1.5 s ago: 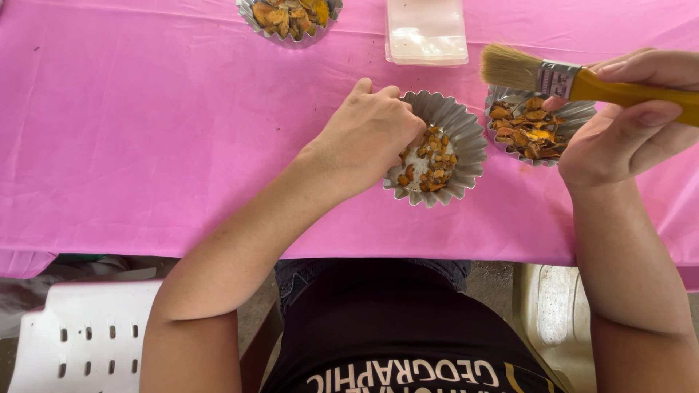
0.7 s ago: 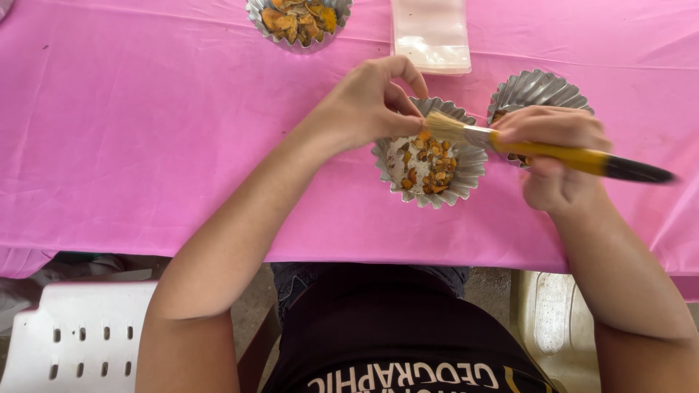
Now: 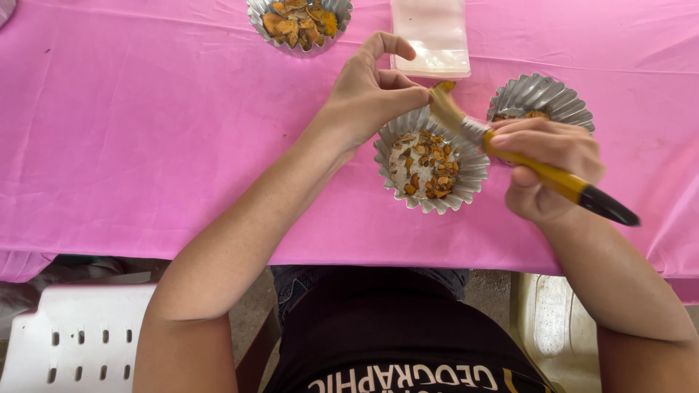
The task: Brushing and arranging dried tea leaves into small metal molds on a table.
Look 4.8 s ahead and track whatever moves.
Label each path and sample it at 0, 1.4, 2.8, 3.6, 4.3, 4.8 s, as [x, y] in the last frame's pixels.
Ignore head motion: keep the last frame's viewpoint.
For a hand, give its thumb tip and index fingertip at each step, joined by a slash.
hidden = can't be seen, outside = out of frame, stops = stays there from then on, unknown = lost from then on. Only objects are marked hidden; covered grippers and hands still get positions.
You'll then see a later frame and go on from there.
yellow-handled paintbrush: [524, 158] [597, 80] [561, 81] [551, 73] hidden hidden
dried orange slice: [443, 88] [476, 116] [480, 138] [477, 139] hidden hidden
left hand: [424, 101]/[416, 60] [457, 130]/[459, 156] [462, 156]/[448, 172] [444, 120]/[442, 159] [506, 93]/[563, 92] [425, 168]/[449, 177]
right hand: [523, 178]/[499, 145] [660, 50]/[595, 69] [590, 44]/[540, 79] [576, 43]/[530, 72] outside/[670, 73] [695, 79]/[645, 77]

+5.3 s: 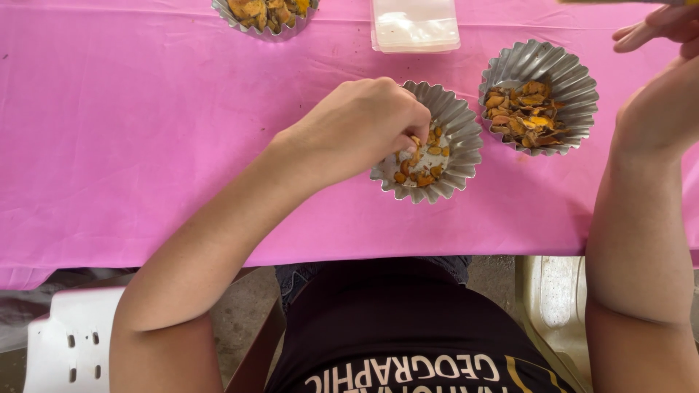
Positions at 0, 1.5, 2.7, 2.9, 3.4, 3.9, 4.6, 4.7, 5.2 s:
yellow-handled paintbrush: [672, 1] [564, 115] [583, 74] [551, 101] [575, 106] [613, 55] [554, 51] [581, 40] [660, 16]
dried orange slice: [416, 142] [425, 92] [424, 91] [424, 89] [423, 85] [446, 96] hidden hidden hidden
left hand: [404, 143]/[404, 153] [416, 96]/[423, 78] [424, 101]/[409, 17] [421, 97]/[413, 16] [423, 96]/[412, 5] [428, 117]/[437, 109] [439, 146]/[447, 143] [443, 146]/[449, 142] [466, 84]/[471, 80]
right hand: outside/[655, 23] [586, 129]/[553, 98] [589, 74]/[561, 54] [550, 105]/[522, 83] [587, 116]/[556, 82] [672, 24]/[603, 40] [564, 25]/[522, 59] [602, 16]/[546, 42] outside/[624, 4]

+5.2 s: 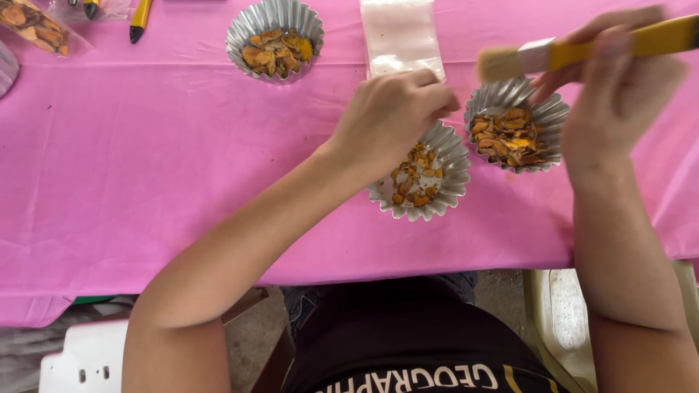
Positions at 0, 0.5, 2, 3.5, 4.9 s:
yellow-handled paintbrush: [601, 49] [636, 34] [551, 113] [522, 139] [545, 145]
left hand: [449, 111]/[453, 108] [404, 115]/[423, 136] [412, 129]/[410, 85] [419, 138]/[398, 42] [416, 134]/[421, 102]
right hand: [613, 33]/[573, 40] [664, 57]/[604, 62] [564, 125]/[542, 100] [523, 143]/[492, 129] [562, 165]/[533, 131]

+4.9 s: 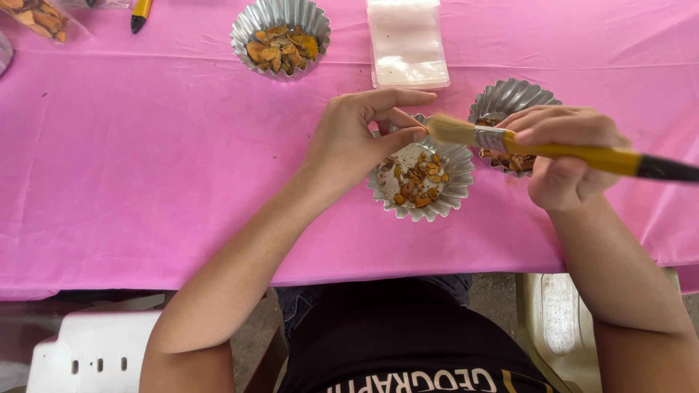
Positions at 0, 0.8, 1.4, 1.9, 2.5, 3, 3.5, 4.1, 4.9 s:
yellow-handled paintbrush: [555, 150] [577, 70] [508, 103] [558, 75] [662, 38] [643, 47] [630, 47] [603, 70] [524, 163]
dried orange slice: [425, 131] [453, 148] hidden hidden hidden hidden hidden hidden hidden
dried orange slice: hidden hidden hidden hidden hidden hidden hidden [440, 173] [415, 122]
left hand: [425, 135]/[432, 102] [442, 139]/[470, 168] [449, 144]/[470, 157] [463, 134]/[475, 138] [513, 130]/[508, 135] [420, 185]/[411, 173] [412, 178]/[411, 175] [433, 170]/[440, 173] [410, 123]/[414, 124]
right hand: [571, 169]/[542, 135] [609, 40]/[560, 63] [509, 82]/[485, 107] [572, 55]/[533, 76] outside/[647, 52] [679, 63]/[611, 68] [677, 55]/[598, 70] [647, 65]/[595, 58] [523, 171]/[492, 153]

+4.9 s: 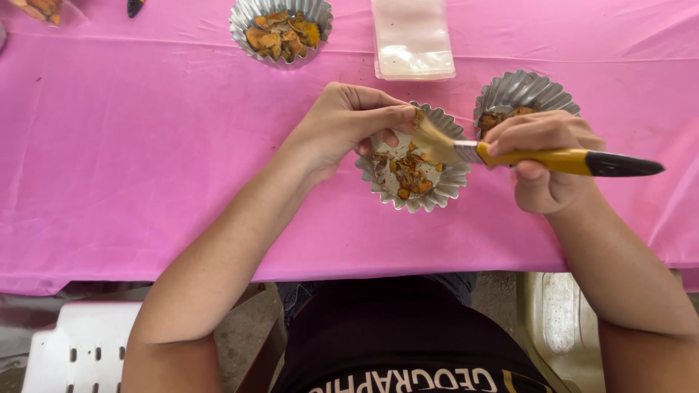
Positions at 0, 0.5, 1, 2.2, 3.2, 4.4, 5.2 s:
yellow-handled paintbrush: [530, 158] [549, 162] [585, 136] [584, 124] [539, 157] [595, 66] [559, 69]
dried orange slice: hidden hidden hidden hidden [424, 129] [446, 119] [441, 128]
left hand: [412, 115]/[417, 116] [416, 118]/[424, 119] [415, 167]/[411, 170] [417, 184]/[412, 201] [417, 127]/[420, 125] [433, 125]/[435, 125] [431, 128]/[431, 133]
right hand: [529, 167]/[496, 147] [546, 185]/[511, 145] [643, 160]/[583, 128] [634, 143]/[587, 117] [542, 170]/[507, 145] [658, 41]/[595, 58] [581, 42]/[540, 63]

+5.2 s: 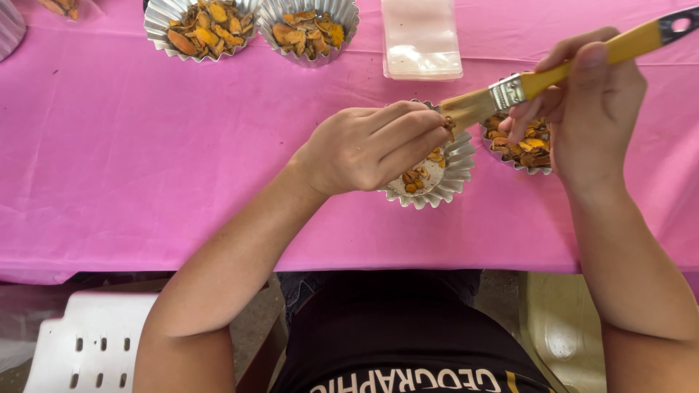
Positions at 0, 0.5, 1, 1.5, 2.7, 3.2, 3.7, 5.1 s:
yellow-handled paintbrush: [568, 71] [598, 65] [573, 73] [602, 81] outside [648, 55] [571, 85] [569, 91]
dried orange slice: [449, 127] [452, 129] [449, 128] [454, 135] [536, 119] hidden hidden hidden
left hand: [439, 127]/[439, 131] [443, 131]/[443, 133] [435, 129]/[441, 132] [443, 136]/[449, 136] [535, 117]/[528, 118] [396, 135]/[409, 133] [390, 165]/[389, 177] [388, 171]/[387, 183]
right hand: [590, 45]/[548, 65] [667, 37]/[603, 49] [604, 42]/[556, 65] [674, 54]/[598, 69] outside/[685, 53] [679, 64]/[639, 41] [568, 93]/[559, 67] [569, 106]/[560, 72]

